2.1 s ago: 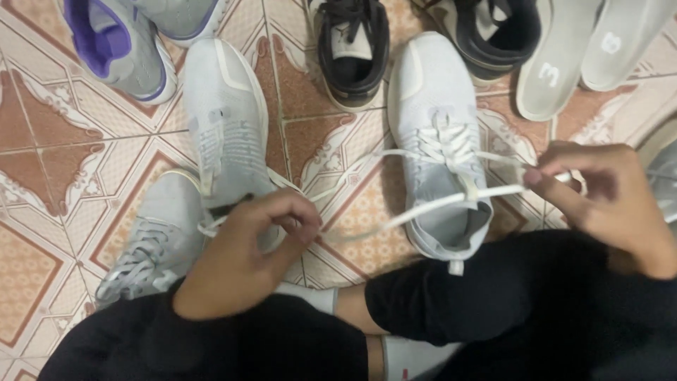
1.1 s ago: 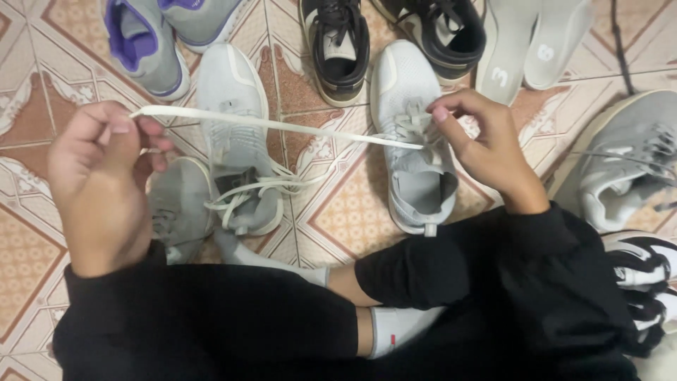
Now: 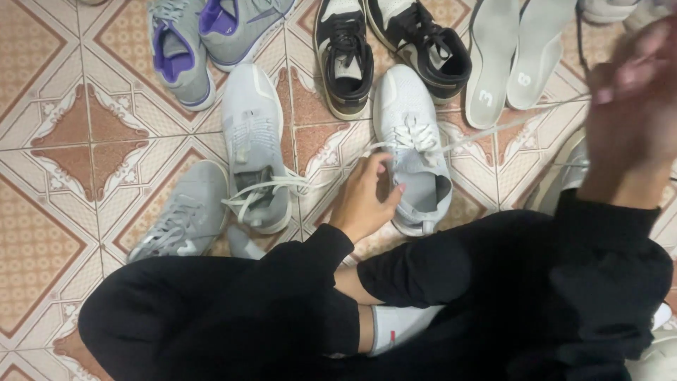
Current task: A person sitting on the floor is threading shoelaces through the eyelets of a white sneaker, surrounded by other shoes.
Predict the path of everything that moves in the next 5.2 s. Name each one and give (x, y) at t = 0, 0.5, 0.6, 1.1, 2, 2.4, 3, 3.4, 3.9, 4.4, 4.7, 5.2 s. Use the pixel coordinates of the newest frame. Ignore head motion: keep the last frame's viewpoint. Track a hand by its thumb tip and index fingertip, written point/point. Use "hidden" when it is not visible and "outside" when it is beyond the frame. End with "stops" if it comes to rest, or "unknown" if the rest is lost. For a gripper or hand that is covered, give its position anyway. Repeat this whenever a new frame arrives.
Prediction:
white knit sneaker: (413, 148) (419, 150) (415, 148) (408, 140) (410, 134) (410, 133) (414, 158) stops
white flat shoelace: (425, 144) (423, 147) (412, 143) (402, 145) (402, 145) (401, 146) (390, 160) (381, 161) (375, 164) (387, 164) (398, 166) (392, 170)
left hand: (399, 189)/(390, 157) (408, 190)/(391, 163) (405, 189)/(388, 163) (397, 185)/(384, 158) (399, 179)/(389, 155) (390, 163)/(390, 160) (307, 158)/(312, 154) (229, 177)/(233, 172) (134, 194)/(129, 189) (321, 141)/(321, 126) (383, 174)/(386, 159) (359, 168)/(348, 183)
right hand: outside/(662, 20) (469, 115)/(463, 114) (425, 139)/(419, 136) (417, 158)/(414, 156) (401, 159)/(403, 156) (399, 160)/(402, 158) (419, 157)/(421, 168) (422, 165)/(423, 167) (420, 162)/(416, 159) (416, 150)/(410, 143) stops

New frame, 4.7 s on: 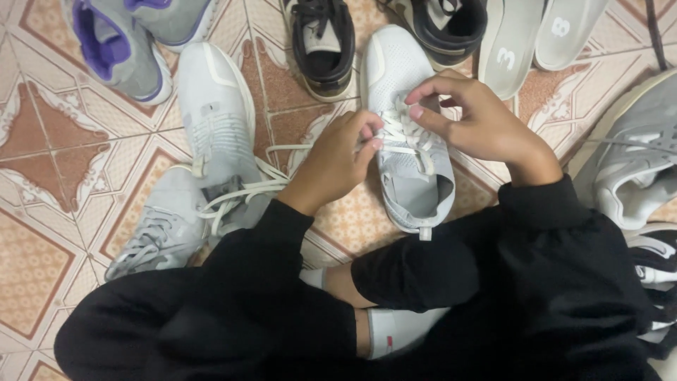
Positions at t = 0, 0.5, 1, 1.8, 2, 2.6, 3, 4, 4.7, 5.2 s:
white flat shoelace: (394, 135) (387, 140) (367, 143) (366, 156) (367, 161) (378, 150) (373, 145) (379, 146) (379, 143) (387, 143)
left hand: (376, 145)/(380, 127) (347, 140)/(337, 157) (250, 156)/(241, 191) (185, 187)/(205, 225) (134, 164)/(184, 204) (29, 228)/(66, 137) (21, 347)/outside (374, 170)/(370, 176) (387, 168)/(385, 168) (401, 165)/(395, 169)
right hand: (413, 116)/(409, 105) (412, 117)/(408, 103) (415, 122)/(413, 114) (422, 130)/(419, 125) (419, 145)/(413, 139) (412, 159)/(407, 138) (419, 157)/(416, 138) (423, 154)/(426, 146) (418, 158)/(421, 158) (408, 172)/(404, 167)

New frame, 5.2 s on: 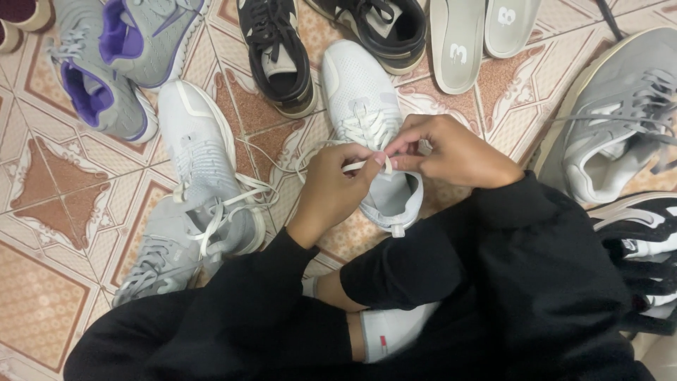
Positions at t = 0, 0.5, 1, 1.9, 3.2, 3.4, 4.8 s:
white flat shoelace: (368, 138) (385, 149) (388, 139) (508, 81) (363, 124) (371, 134) (373, 117)
left hand: (380, 159)/(378, 162) (374, 159)/(369, 165) (361, 139)/(359, 148) (477, 93)/(480, 112) (371, 85)/(376, 87) (383, 118)/(385, 118) (372, 129)/(370, 133)
right hand: (389, 165)/(387, 160) (442, 133)/(442, 130) (615, 30)/(621, 26) outside (381, 128)/(388, 125) (390, 125)/(393, 126) (394, 123)/(391, 129)

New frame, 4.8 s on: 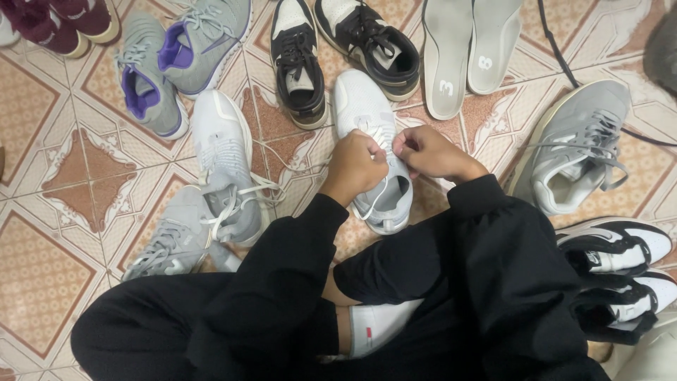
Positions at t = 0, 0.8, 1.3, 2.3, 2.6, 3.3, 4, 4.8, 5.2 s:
white flat shoelace: (381, 146) (382, 150) (378, 155) (390, 167) (388, 164) (386, 159) (386, 157) (389, 170) (390, 173)
left hand: (380, 154)/(378, 159) (383, 155)/(380, 160) (369, 161)/(369, 166) (386, 167)/(381, 165) (387, 169)/(384, 165) (380, 160)/(373, 161) (382, 160)/(379, 164) (373, 164)/(375, 173) (369, 180)/(372, 190)
right hand: (398, 150)/(396, 156) (398, 155)/(399, 154) (418, 148)/(417, 151) (401, 172)/(400, 171) (401, 169)/(398, 169) (403, 166)/(401, 171) (402, 168)/(401, 166) (460, 148)/(456, 149) (466, 148)/(464, 150)

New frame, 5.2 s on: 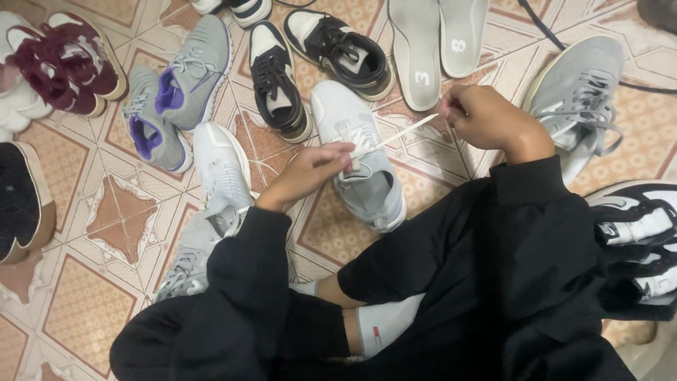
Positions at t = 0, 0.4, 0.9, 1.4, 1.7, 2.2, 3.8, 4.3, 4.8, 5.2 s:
white knit sneaker: (358, 156) (358, 156) (358, 156) (358, 156) (358, 156) (370, 150) (365, 148) (370, 136) (342, 132) (338, 139)
white flat shoelace: (372, 148) (374, 152) (372, 152) (388, 143) (403, 130) (413, 125) (370, 150) (371, 157) (342, 149) (319, 145)
left hand: (349, 157)/(355, 168) (345, 171)/(349, 174) (349, 162)/(347, 157) (369, 147)/(373, 151) (375, 155)/(369, 158) (374, 170)/(356, 144) (337, 169)/(339, 172) (273, 190)/(272, 188) (251, 201)/(249, 202) (225, 174)/(227, 174)
right hand: (452, 115)/(452, 117) (447, 118)/(447, 123) (449, 115)/(449, 120) (477, 76)/(477, 79) (531, 37)/(529, 46) (629, 6)/(605, 8) (655, 48)/(632, 56) outside (664, 201)/(669, 189) (567, 110)/(575, 95)

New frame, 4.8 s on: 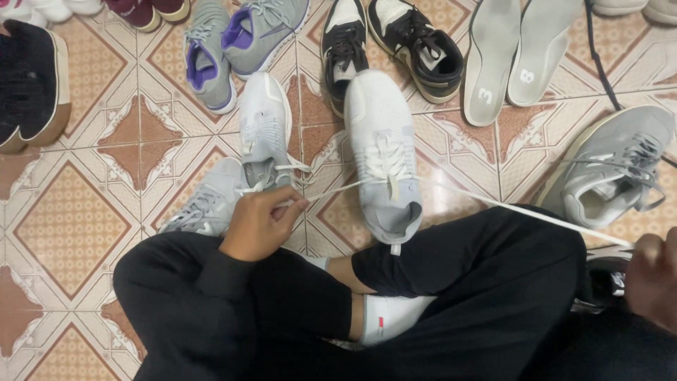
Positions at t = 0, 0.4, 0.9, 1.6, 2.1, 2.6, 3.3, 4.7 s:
white flat shoelace: (389, 175) (386, 166) (378, 168) (369, 168) (377, 164) (377, 160) (370, 169) (318, 156)
left hand: (301, 205)/(297, 206) (283, 173)/(284, 174) (268, 157)/(270, 167) (224, 115)/(239, 136) (321, 159)/(317, 152) (374, 180)/(374, 177) (254, 156)/(253, 158) (212, 137)/(212, 141)
right hand: (674, 284)/outside (628, 184)/(637, 173) (446, 193)/(448, 179) (489, 95)/(497, 83) (406, 184)/(400, 171) (392, 182)/(392, 156) (413, 168)/(404, 169) (340, 161)/(342, 172)

